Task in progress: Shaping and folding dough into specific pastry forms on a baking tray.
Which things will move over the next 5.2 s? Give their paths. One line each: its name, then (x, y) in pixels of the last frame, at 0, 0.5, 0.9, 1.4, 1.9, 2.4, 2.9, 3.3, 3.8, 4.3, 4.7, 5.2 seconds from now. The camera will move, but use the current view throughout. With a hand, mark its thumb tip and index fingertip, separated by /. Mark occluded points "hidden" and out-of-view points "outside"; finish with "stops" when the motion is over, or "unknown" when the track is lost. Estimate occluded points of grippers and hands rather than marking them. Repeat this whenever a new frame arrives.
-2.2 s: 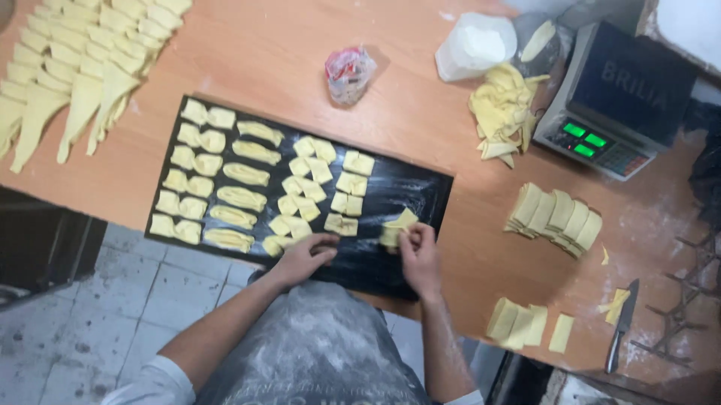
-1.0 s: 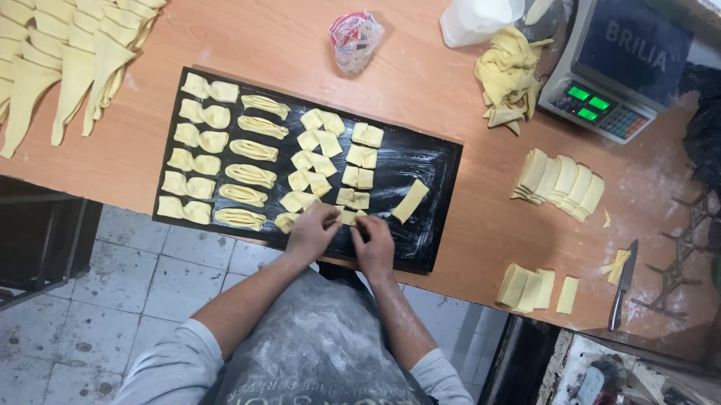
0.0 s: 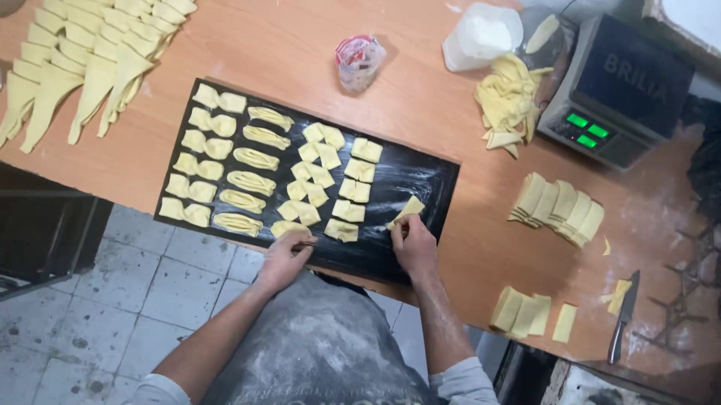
rectangular dough strip: (408, 211) (434, 218) (336, 269) (338, 252) (333, 247) (345, 239) stops
kitchen knife: (624, 317) (624, 317) (624, 317) (624, 317) (624, 317) (624, 317) (624, 317) (624, 317) (591, 292) (588, 309) (537, 323) (535, 320)
left hand: (309, 249)/(311, 239) (313, 262)/(318, 256) (321, 262)/(329, 257) (320, 246)/(314, 235) (326, 259)/(331, 252) (317, 264)/(320, 260) (322, 264)/(325, 261) (465, 298)/(459, 289) (482, 308)/(485, 300) (489, 313)/(489, 303) (489, 322)/(496, 310) (518, 281)/(511, 276)
right hand: (395, 225)/(401, 222) (447, 219)/(442, 216) (357, 270)/(351, 257) (352, 255)/(363, 248) (328, 264)/(332, 252) (357, 275)/(360, 266) (487, 319)/(494, 314) (528, 316)/(533, 312) (585, 314)/(599, 306) (583, 310)/(575, 313) (534, 321)/(527, 328) (531, 316)/(524, 322)

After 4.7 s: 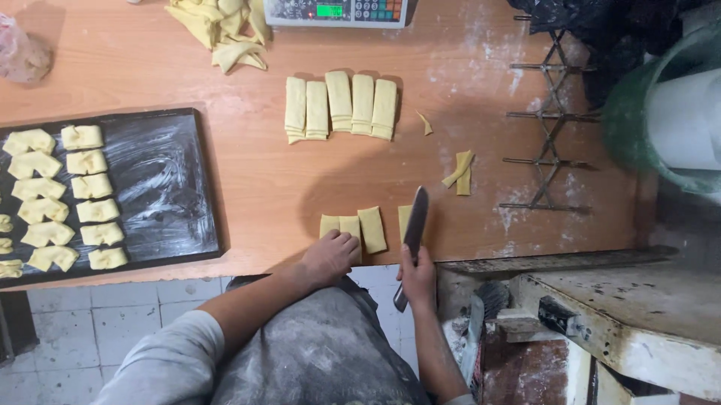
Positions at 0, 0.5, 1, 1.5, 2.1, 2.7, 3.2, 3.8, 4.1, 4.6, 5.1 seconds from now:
kitchen knife: (411, 246) (403, 246) (403, 242) (389, 230) (301, 236) (294, 227) (354, 271) (410, 273) (417, 273) (353, 256) (314, 242)
rectangular dough strip: (384, 106) (384, 106) (382, 91) (289, 110) (264, 179) (264, 182) (258, 159) (228, 155) stops
rectangular dough strip: hidden hidden hidden (365, 97) (365, 97) (365, 97) (365, 97) (382, 111) (383, 91) (252, 189) (251, 186)
left hand: (348, 270)/(352, 253) (359, 213)/(353, 210) (374, 107)/(381, 97) (272, 101)/(277, 98) (279, 181)/(278, 173) (280, 182)/(278, 172) (263, 153)/(261, 148) (370, 120)/(377, 100) (375, 98)/(373, 88) (279, 212)/(280, 202) (282, 190)/(278, 187)
right hand: (404, 246)/(403, 256) (395, 243)/(394, 252) (396, 241)/(394, 251) (382, 231)/(383, 241) (300, 250)/(310, 223) (295, 250)/(304, 229) (347, 278)/(356, 272) (405, 263)/(409, 252) (412, 263)/(413, 258) (346, 249)/(350, 247) (315, 258)/(324, 240)

